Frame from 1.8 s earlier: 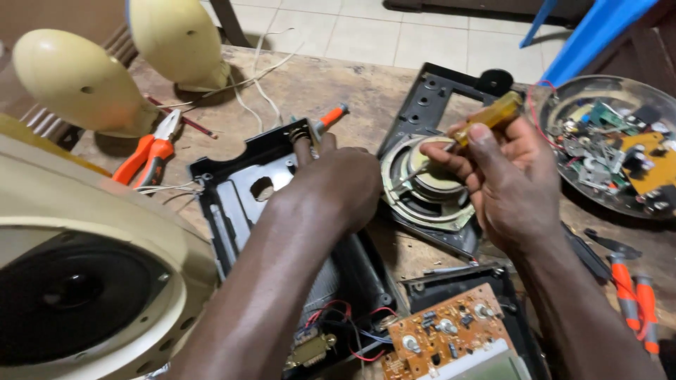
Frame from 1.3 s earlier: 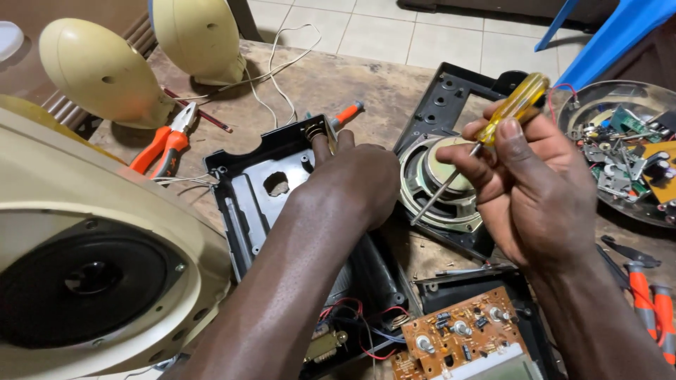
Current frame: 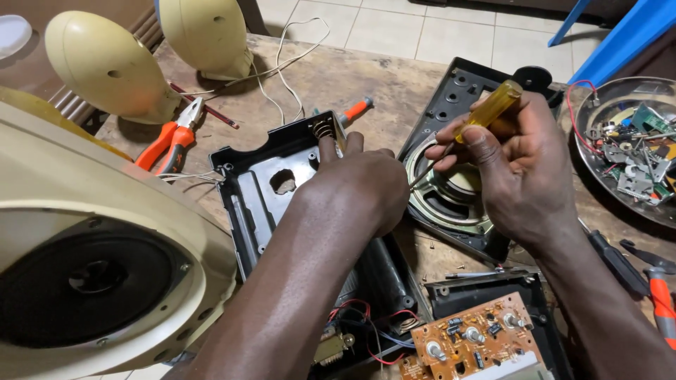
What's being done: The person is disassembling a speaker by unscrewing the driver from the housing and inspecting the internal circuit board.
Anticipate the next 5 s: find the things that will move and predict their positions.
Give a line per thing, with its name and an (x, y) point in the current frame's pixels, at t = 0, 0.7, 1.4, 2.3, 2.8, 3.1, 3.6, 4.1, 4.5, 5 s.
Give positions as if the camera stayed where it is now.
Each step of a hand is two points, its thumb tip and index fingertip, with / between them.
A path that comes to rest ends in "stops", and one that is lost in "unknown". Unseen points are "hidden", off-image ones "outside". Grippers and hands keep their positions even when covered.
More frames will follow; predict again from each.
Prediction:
yellow-handled screwdriver: (465, 134) (426, 136) (418, 140) hidden hidden hidden hidden (426, 151) stops
left hand: (356, 199)/(377, 206) (369, 182)/(389, 178) (422, 112)/(445, 113) (451, 108)/(412, 103) (462, 93)/(410, 105) (486, 98)/(420, 119) (467, 48)/(442, 103) (410, 123)/(439, 145) (409, 174)/(428, 168) (439, 180)/(425, 179)
right hand: (470, 123)/(475, 115) (420, 151)/(429, 118) (448, 148)/(436, 155) (428, 181)/(418, 138) (428, 182)/(418, 139) (444, 189)/(434, 144) (444, 147)/(438, 130) (415, 131)/(437, 109) (410, 147)/(406, 145) (411, 133)/(451, 143)

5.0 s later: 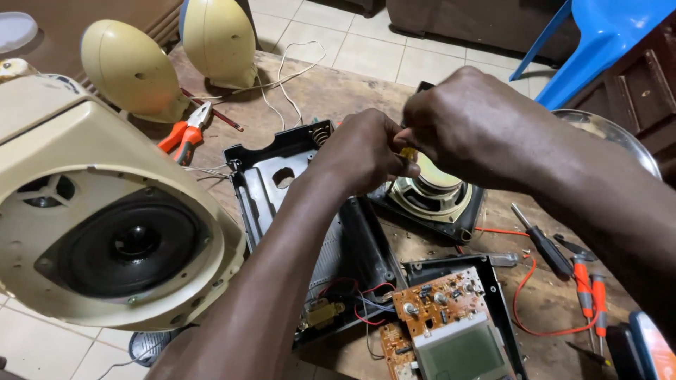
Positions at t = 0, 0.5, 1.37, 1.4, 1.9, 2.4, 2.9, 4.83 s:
yellow-handled screwdriver: (407, 153) (405, 153) (414, 158) (414, 157) (413, 155) (410, 155) (424, 158) outside
left hand: (418, 174)/(408, 173) (422, 169)/(405, 173) (412, 174)/(401, 166) (413, 177)/(399, 167) (418, 185)/(395, 165) (413, 181)/(410, 158) (376, 166)/(391, 174) (444, 212)/(444, 219)
right hand: (399, 136)/(428, 145) (404, 138)/(422, 147) (405, 142)/(439, 157) (404, 137)/(442, 159) (418, 137)/(439, 145) (455, 148)/(410, 149) (448, 165)/(425, 155) outside

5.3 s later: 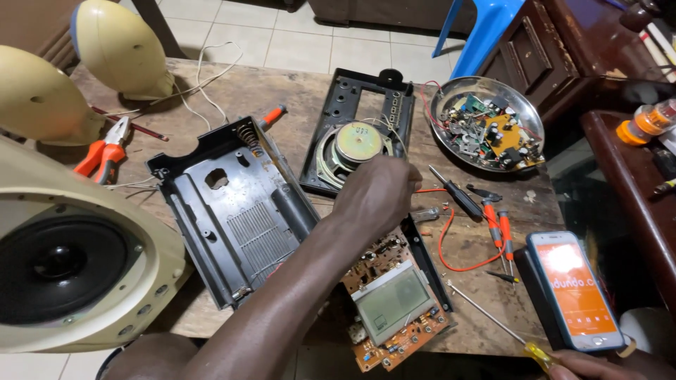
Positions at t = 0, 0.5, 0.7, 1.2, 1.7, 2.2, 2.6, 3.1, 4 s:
yellow-handled screwdriver: (534, 350) (448, 185) (389, 72) (326, 73) (326, 74) (336, 72) (327, 74) (343, 73) (335, 92)
left hand: (409, 191)/(420, 188) (426, 197)/(382, 149) (421, 195)/(385, 149) (414, 196)/(398, 171) (423, 208)/(401, 174) (418, 199)/(400, 172) (444, 223)/(399, 159) (452, 225)/(391, 159) (448, 229)/(388, 157)

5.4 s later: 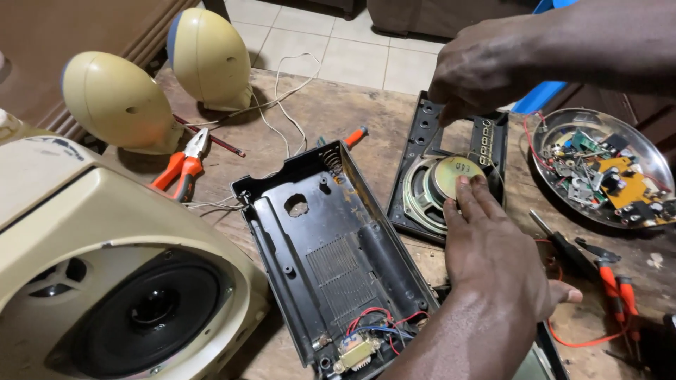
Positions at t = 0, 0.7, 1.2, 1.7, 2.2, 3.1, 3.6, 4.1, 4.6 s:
yellow-handled screwdriver: (443, 118) (446, 115) (450, 114) (442, 112) (441, 108) (599, 137) (531, 257) (527, 270) (527, 275)
left hand: (578, 302)/(496, 208) (579, 303)/(500, 208) (574, 303)/(496, 220) (575, 302)/(501, 204) (572, 304)/(499, 209) (536, 124)/(557, 135) (533, 151)/(566, 186) (537, 156)/(569, 194) (533, 154)/(568, 194)
right hand: (441, 125)/(465, 105) (450, 113)/(448, 108) (435, 116)/(481, 124) (442, 120)/(449, 114) (442, 124)/(445, 117) (573, 130)/(574, 125) outside outside outside

